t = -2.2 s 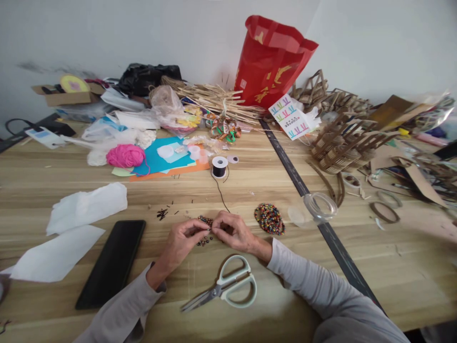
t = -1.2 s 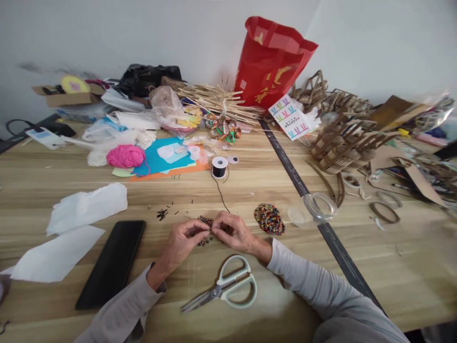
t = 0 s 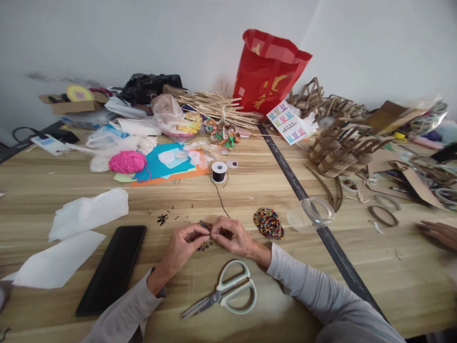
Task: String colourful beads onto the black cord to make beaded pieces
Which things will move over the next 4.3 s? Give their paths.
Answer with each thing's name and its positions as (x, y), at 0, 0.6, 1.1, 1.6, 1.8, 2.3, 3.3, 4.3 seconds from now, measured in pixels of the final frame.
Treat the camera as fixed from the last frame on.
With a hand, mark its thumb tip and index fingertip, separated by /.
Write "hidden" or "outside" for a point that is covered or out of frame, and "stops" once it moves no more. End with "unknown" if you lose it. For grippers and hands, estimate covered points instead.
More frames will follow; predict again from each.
right hand: (212, 235)/(213, 238) (211, 238)/(214, 237) (210, 238)/(211, 238) (212, 237)/(213, 238) (212, 239)/(212, 237) (214, 240)/(214, 239) (218, 248)/(215, 246) (212, 240)/(210, 243)

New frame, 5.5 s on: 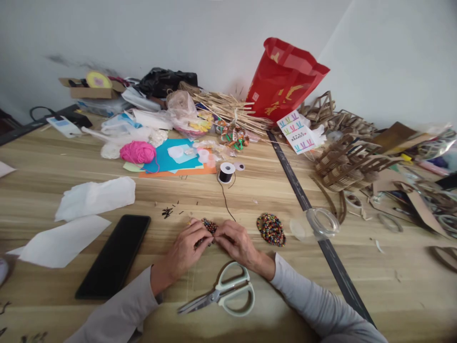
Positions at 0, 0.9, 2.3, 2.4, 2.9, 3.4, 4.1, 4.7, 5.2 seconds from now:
right hand: (216, 238)/(215, 242) (222, 227)/(224, 230) (220, 236)/(220, 240) stops

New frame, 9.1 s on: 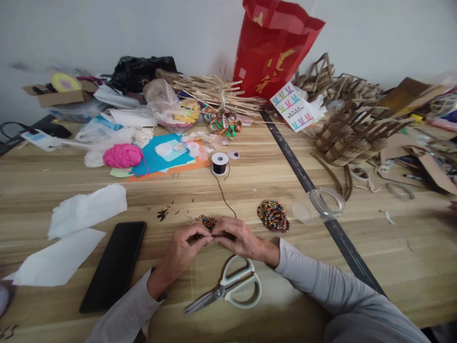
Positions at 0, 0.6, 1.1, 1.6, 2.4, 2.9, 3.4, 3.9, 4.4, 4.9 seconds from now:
black beading cord: (231, 210) (227, 205) (227, 206) (232, 214) (226, 210) stops
left hand: (211, 237)/(210, 242) (207, 236)/(207, 240) (207, 236)/(206, 241) (206, 235)/(205, 238) (207, 233)/(207, 239) (206, 233)/(208, 239) (204, 231)/(205, 237) (200, 226)/(202, 230) stops
right hand: (215, 240)/(213, 239) (222, 236)/(219, 237) (214, 242)/(220, 241) (249, 202)/(237, 208) (211, 237)/(211, 239) (210, 236)/(209, 236) (207, 232)/(207, 235) (211, 234)/(210, 237) (210, 232)/(212, 236) (211, 228)/(213, 232)

